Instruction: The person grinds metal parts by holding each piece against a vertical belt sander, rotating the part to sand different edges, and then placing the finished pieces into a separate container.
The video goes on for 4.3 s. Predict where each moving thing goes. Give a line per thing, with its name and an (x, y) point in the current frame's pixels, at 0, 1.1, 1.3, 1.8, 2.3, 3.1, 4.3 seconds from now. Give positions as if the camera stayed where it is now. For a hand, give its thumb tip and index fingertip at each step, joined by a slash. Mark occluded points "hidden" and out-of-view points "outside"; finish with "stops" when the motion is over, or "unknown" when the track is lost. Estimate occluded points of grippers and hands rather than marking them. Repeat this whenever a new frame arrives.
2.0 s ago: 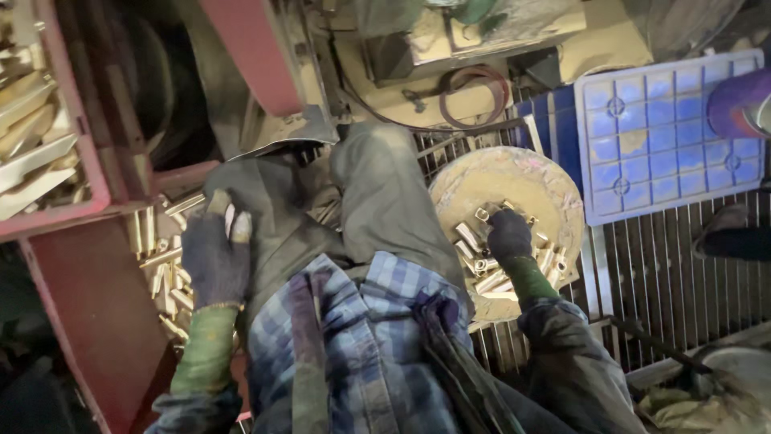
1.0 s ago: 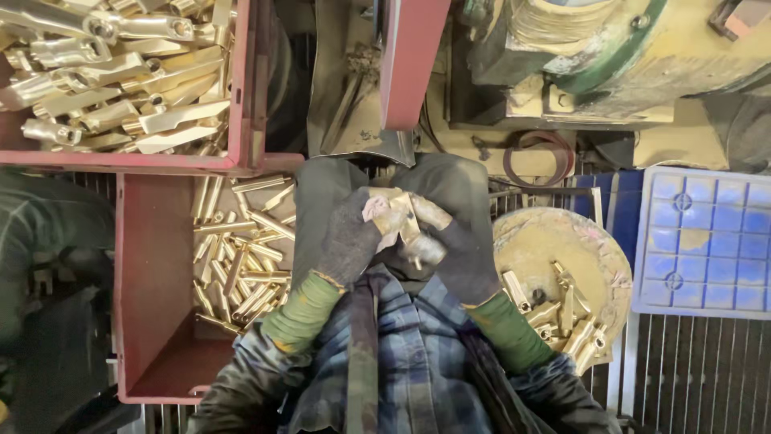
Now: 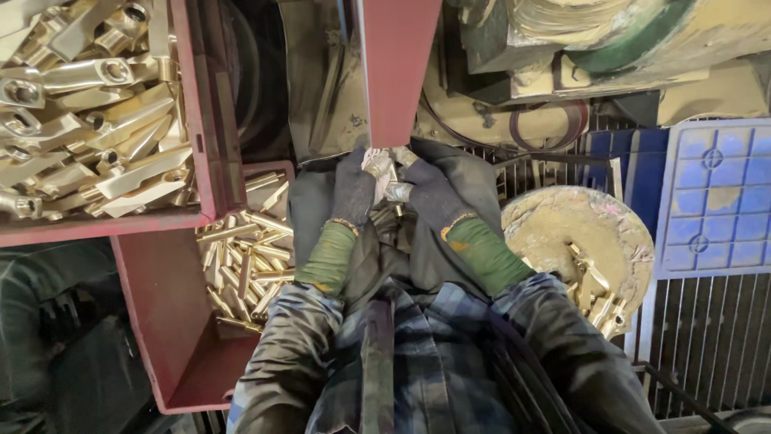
brass lever handle: (395, 181) (397, 172) (384, 154) (375, 144) (371, 142) (422, 257) (392, 129)
small pink cloth: (377, 172) (370, 206) (362, 185) (353, 167) (354, 159) (314, 257) (377, 153)
left hand: (381, 159)/(383, 151) (377, 197)/(362, 175) (364, 177)/(352, 164) (344, 148)/(344, 144) (335, 132)/(347, 133) (329, 251)/(332, 225) (377, 140)/(380, 136)
right hand: (390, 189)/(386, 157) (437, 161)/(428, 129) (414, 145)/(405, 118) (438, 127)/(404, 134) (402, 149)/(401, 131) (451, 266)/(457, 228) (419, 111)/(409, 119)

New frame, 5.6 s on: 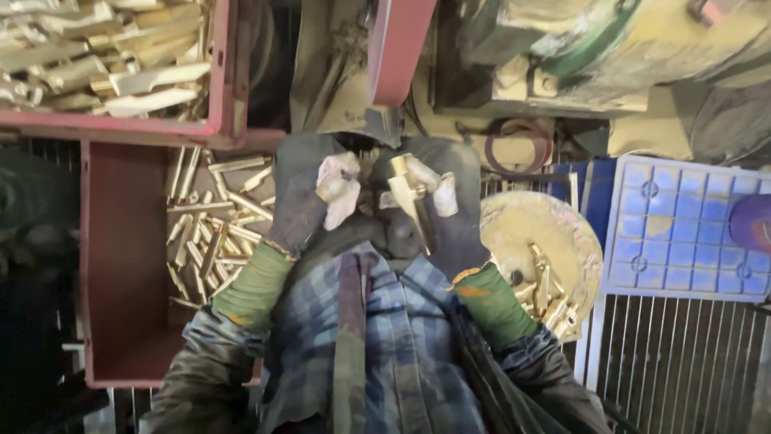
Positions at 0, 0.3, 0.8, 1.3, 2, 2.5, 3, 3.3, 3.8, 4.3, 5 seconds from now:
brass lever handle: (410, 203) (388, 196) (376, 108) (359, 107) (365, 118) (371, 108) outside outside hidden hidden hidden
brass lever handle: hidden hidden hidden hidden hidden hidden hidden hidden (568, 263) (443, 170) (385, 143)
small pink cloth: (341, 193) (351, 180) (351, 117) (350, 129) (359, 142) (347, 125) outside (185, 68) (294, 170) (427, 188) (372, 132)
left hand: (353, 185)/(356, 169) (363, 163)/(361, 149) (347, 84)/(354, 93) (338, 94)/(346, 101) (347, 103)/(353, 106) (334, 83)/(344, 89) outside (139, 27)/(166, 30) (308, 170)/(295, 165) (441, 193)/(428, 172) (380, 129)/(381, 124)
right hand: (447, 181)/(406, 163) (454, 183)/(408, 169) (394, 136)/(400, 118) (376, 125)/(385, 112) (389, 144)/(398, 134) (417, 140)/(415, 116) (516, 261)/(536, 253) (528, 258)/(538, 249) (552, 263)/(567, 251) (430, 200)/(451, 159) (378, 153)/(382, 115)

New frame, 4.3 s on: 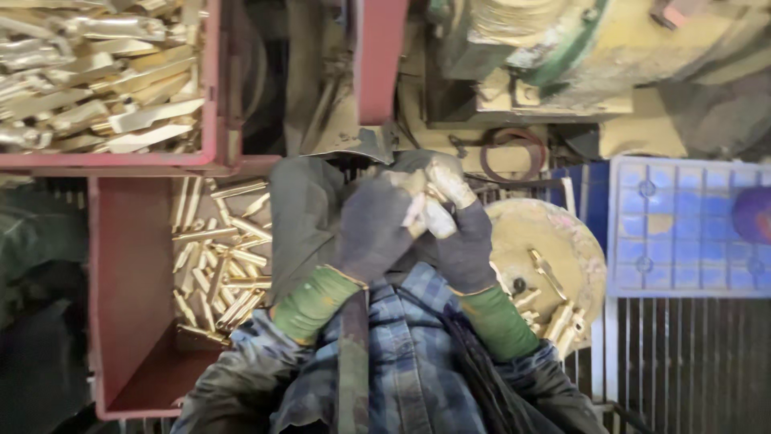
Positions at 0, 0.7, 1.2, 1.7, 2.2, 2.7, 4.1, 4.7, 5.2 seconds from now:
brass lever handle: (428, 193) (376, 170) (372, 170) (386, 203) (368, 146) (364, 137) (371, 133) (388, 206) (379, 144)
small pink cloth: (414, 211) (364, 161) (362, 153) (357, 214) (338, 171) (343, 163) (356, 148) (294, 203) (345, 173)
left hand: (428, 215)/(414, 196) (371, 158)/(372, 153) (370, 147)/(374, 142) (362, 208)/(363, 180) (351, 167)/(344, 146) (351, 158)/(342, 142) (345, 121)/(352, 133) (310, 208)/(311, 189) (354, 156)/(358, 148)
right hand: (418, 222)/(433, 182) (370, 181)/(371, 144) (367, 173)/(368, 143) (399, 215)/(407, 183) (406, 129)/(397, 111) (394, 117)/(377, 118) (370, 161)/(381, 139) (413, 219)/(423, 190) (407, 149)/(405, 130)

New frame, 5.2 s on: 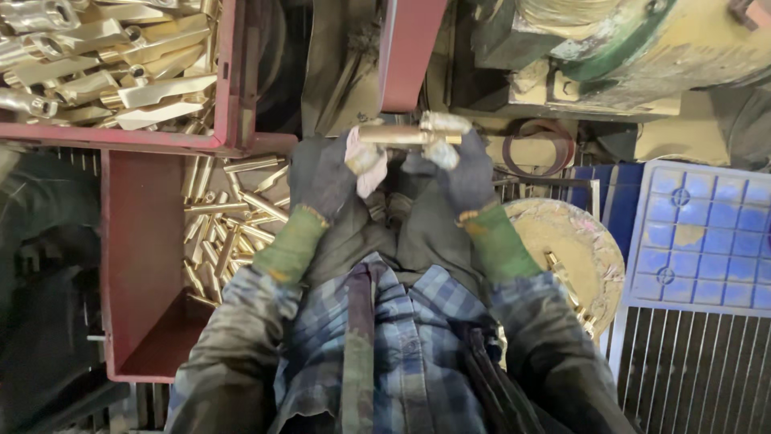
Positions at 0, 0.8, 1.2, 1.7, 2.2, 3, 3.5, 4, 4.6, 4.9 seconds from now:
brass lever handle: (405, 135) (388, 127) (392, 111) (410, 191) (390, 116) (394, 113) (398, 116) (425, 128) (400, 203) (393, 146)
small pink cloth: (366, 165) (361, 141) (363, 137) (349, 211) (363, 142) (377, 136) (378, 131) (398, 153) (360, 188) (358, 144)
left hand: (377, 148)/(382, 138) (361, 124)/(366, 124) (365, 115)/(370, 121) (337, 191)/(345, 174) (371, 125)/(369, 113) (376, 115)/(380, 115) (378, 111)/(380, 113) (405, 129)/(408, 131) (372, 170)/(375, 157) (362, 113)/(367, 115)
right hand: (436, 143)/(434, 120) (414, 116)/(410, 113) (429, 112)/(415, 110) (438, 203)/(446, 162) (425, 98)/(412, 106) (421, 98)/(414, 103) (412, 110)/(414, 104) (448, 108)/(439, 120) (451, 217)/(410, 184) (410, 172)/(409, 151)

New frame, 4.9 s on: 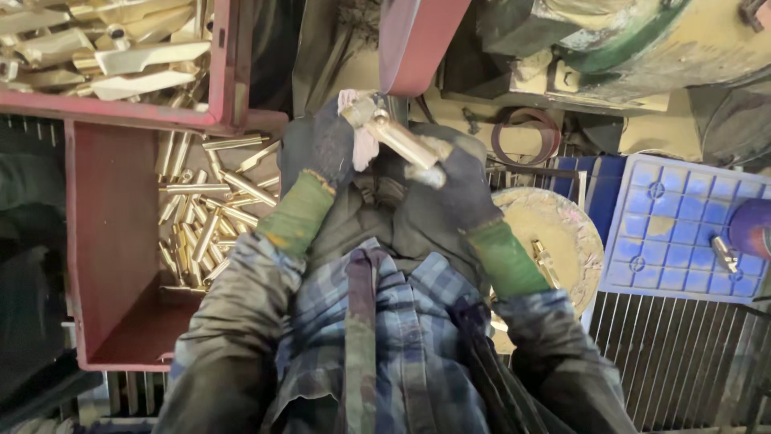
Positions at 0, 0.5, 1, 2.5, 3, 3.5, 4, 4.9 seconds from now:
brass lever handle: (398, 139) (365, 102) (365, 102) outside hidden hidden hidden hidden
brass lever handle: hidden hidden hidden hidden (537, 240) (479, 172) (420, 178) (392, 140)
small pink cloth: (360, 135) (348, 117) (349, 118) outside (243, 83) (372, 191) (391, 177) (381, 127)
left hand: (366, 102)/(370, 103) (341, 79)/(349, 85) (335, 81)/(344, 83) outside (234, 57)/(250, 46) (386, 198)/(384, 160) (409, 186)/(413, 148) (392, 119)/(396, 105)
right hand: (416, 168)/(415, 146) (402, 133)/(397, 116) (389, 130)/(393, 123) (518, 254)/(541, 226) (537, 242)/(539, 230) (496, 200)/(519, 165) (410, 209)/(427, 152) (383, 158)/(392, 110)

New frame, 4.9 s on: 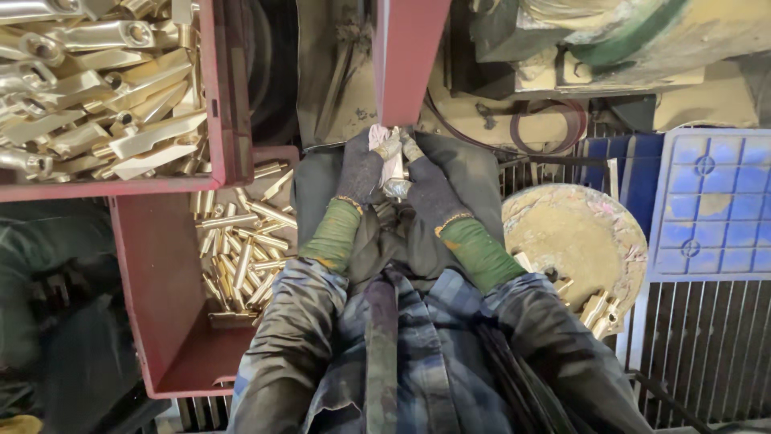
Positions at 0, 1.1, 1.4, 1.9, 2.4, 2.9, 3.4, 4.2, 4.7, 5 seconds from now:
brass lever handle: (398, 166) (393, 142) (384, 138) (390, 138) (391, 128) (424, 236) (427, 236) (390, 132) stops
small pink cloth: (385, 154) (371, 166) (364, 167) (366, 158) (372, 142) (351, 238) (374, 260) (372, 161) (380, 155) (374, 161)
left hand: (395, 146)/(397, 131) (385, 160)/(372, 156) (366, 153)/(362, 147) (357, 134)/(358, 131) (358, 115)/(373, 128) (342, 213)/(361, 201) (379, 252)/(398, 216) (369, 143)/(373, 138) (375, 137)/(378, 134) (373, 141)/(373, 138)
right hand: (391, 185)/(395, 137) (431, 126)/(415, 108) (427, 134)/(416, 122) (422, 144)/(420, 127) (405, 144)/(406, 122) (443, 256)/(461, 216) (469, 247)/(467, 198) (419, 116)/(409, 121) (413, 142)/(420, 119) (416, 117)/(411, 119)

